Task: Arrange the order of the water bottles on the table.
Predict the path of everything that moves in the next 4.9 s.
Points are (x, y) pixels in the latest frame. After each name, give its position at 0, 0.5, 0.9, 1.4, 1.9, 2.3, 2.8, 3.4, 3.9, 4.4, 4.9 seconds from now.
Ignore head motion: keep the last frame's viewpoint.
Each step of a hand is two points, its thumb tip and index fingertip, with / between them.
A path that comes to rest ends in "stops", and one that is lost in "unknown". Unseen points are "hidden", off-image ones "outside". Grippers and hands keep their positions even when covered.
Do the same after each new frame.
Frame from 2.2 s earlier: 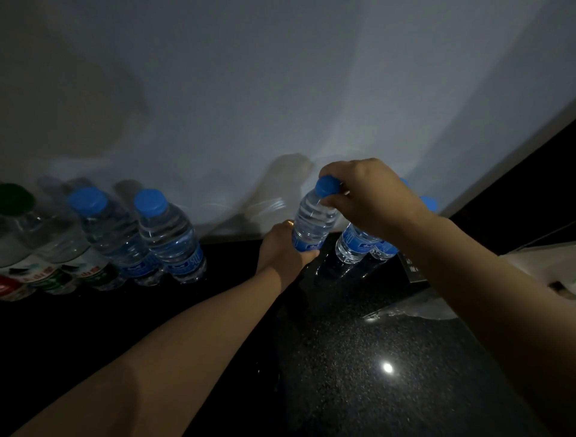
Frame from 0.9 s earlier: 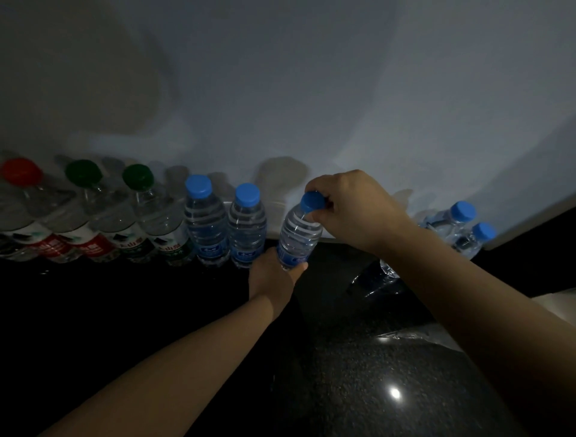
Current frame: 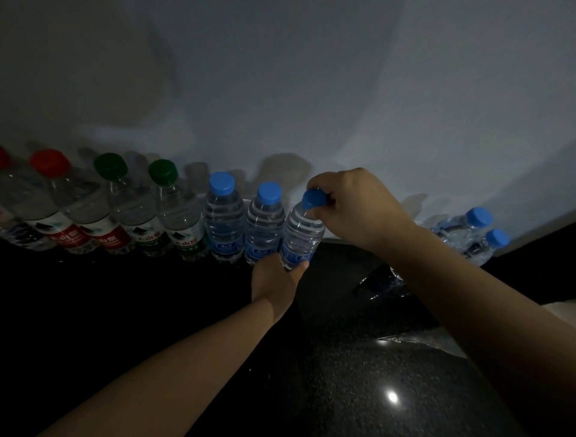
blue-capped water bottle: (445, 238) (445, 238) (445, 238) (445, 238) (445, 238) (452, 248) (423, 267) (375, 274) (360, 271) (346, 255) (343, 238)
left hand: (306, 259)/(294, 268) (302, 260)/(290, 266) (303, 276)/(288, 265) (343, 305)/(332, 275) (375, 307)/(365, 281) (380, 305)/(371, 276) (372, 303)/(355, 261) (362, 308)/(350, 281) (347, 302)/(335, 279) (332, 287)/(322, 284) (335, 295)/(320, 264)
right hand: (313, 206)/(307, 187) (310, 208)/(305, 185) (328, 221)/(329, 186) (437, 268)/(428, 255) (483, 237)/(482, 205) (468, 228)/(465, 211) (438, 244)/(432, 223) (400, 254)/(389, 233) (379, 256)/(370, 234) (363, 234)/(354, 213) (358, 216)/(353, 198)

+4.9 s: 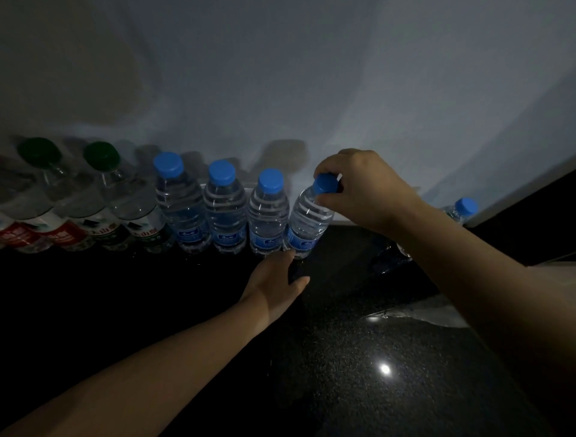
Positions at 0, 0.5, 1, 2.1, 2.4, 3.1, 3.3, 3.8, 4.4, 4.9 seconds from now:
small blue-capped water bottle: (441, 225) (441, 225) (441, 225) (441, 225) (441, 225) (447, 228) (438, 234) (384, 262) (361, 259) (362, 247)
left hand: (307, 276)/(292, 246) (308, 273)/(292, 242) (307, 274)/(292, 242) (328, 281)/(320, 255) (363, 277)/(353, 251) (366, 278)/(356, 253) (359, 280)/(350, 255) (344, 294)/(328, 254) (343, 283)/(335, 258) (341, 275)/(330, 254)
right hand: (320, 191)/(315, 174) (318, 185)/(313, 167) (317, 185)/(313, 166) (408, 257)/(406, 236) (458, 232)/(459, 216) (462, 215)/(453, 198) (450, 218)/(442, 202) (389, 239)/(386, 222) (376, 242)/(369, 219) (391, 231)/(367, 215)

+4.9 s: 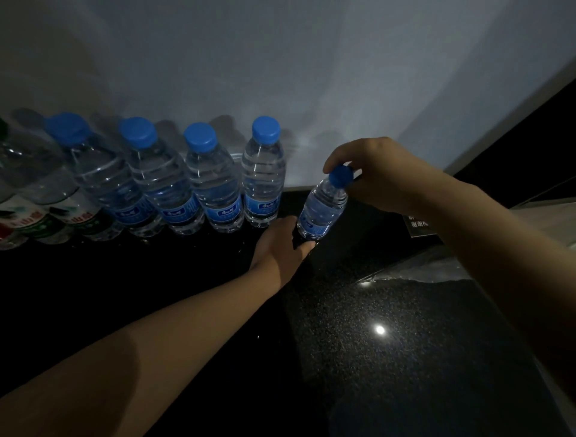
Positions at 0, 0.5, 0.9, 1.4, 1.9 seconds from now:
small blue-capped water bottle: (324, 205) (319, 201) (314, 197) (307, 186) (302, 185)
left hand: (310, 241)/(298, 220) (310, 246)/(297, 221) (311, 246)/(295, 215) (310, 247)/(289, 209) (308, 243)/(285, 206)
right hand: (353, 184)/(326, 170) (336, 177)/(323, 162) (330, 170)/(317, 152) (323, 161)/(311, 140) (314, 159)/(304, 138)

